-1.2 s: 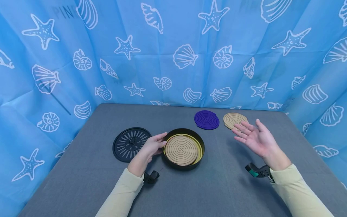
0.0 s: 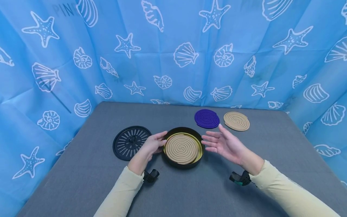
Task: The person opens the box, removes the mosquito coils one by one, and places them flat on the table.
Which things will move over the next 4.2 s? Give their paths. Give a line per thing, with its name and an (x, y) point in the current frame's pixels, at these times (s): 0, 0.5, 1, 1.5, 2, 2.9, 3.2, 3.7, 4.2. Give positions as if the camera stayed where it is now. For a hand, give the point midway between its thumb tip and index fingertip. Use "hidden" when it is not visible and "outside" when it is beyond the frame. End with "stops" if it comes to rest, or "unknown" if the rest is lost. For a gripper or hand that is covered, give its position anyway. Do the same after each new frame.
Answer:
tan mosquito coil: (182, 149) (182, 149) (182, 149) (181, 149) (180, 148) (181, 147) (181, 147) (182, 147) (192, 138)

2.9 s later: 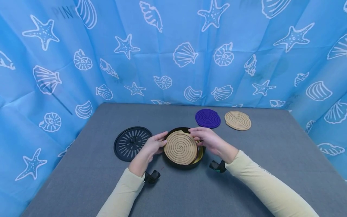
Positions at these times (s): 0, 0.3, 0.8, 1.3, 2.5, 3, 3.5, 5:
tan mosquito coil: (181, 148) (182, 148) (183, 147) (192, 139) (218, 122) (234, 120) (249, 116) (268, 113)
right hand: (193, 132) (190, 138) (193, 140) (204, 132) (231, 116) (249, 116) (266, 115) (285, 114)

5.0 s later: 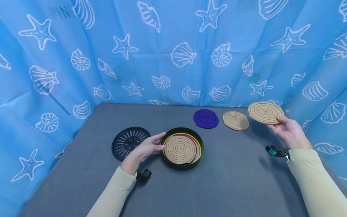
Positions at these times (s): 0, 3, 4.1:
tan mosquito coil: (266, 113) (266, 121) (266, 121)

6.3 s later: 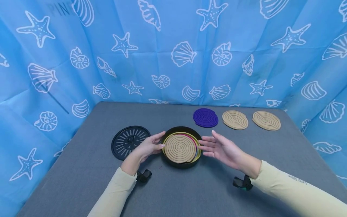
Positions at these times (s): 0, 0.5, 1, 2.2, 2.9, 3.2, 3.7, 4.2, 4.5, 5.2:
tan mosquito coil: (179, 148) (179, 148) (179, 148) (179, 148) (179, 147) (179, 148) (183, 144) (196, 137) (204, 134) (222, 132)
right hand: (211, 134) (204, 128) (200, 128) (199, 129) (189, 136) (189, 138) (196, 134) (209, 128) (217, 125) (237, 125)

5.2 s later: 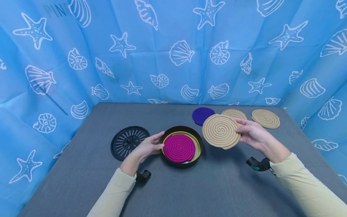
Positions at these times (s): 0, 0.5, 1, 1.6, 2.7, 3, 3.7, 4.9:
tan mosquito coil: (221, 131) (227, 139) (219, 143) (218, 144) (215, 151) stops
right hand: (235, 124) (239, 132) (232, 138) (233, 140) (239, 140) (237, 137) (213, 131) (195, 132)

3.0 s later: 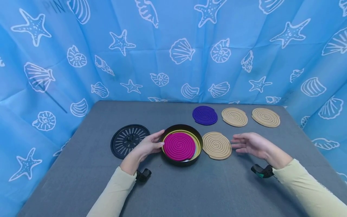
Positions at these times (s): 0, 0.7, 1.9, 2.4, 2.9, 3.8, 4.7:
magenta mosquito coil: (179, 146) (179, 146) (179, 146) (179, 146) (178, 145) (187, 142) (222, 135)
right hand: (238, 136) (214, 130) (196, 131) (198, 130) (191, 132) (198, 134) (231, 127)

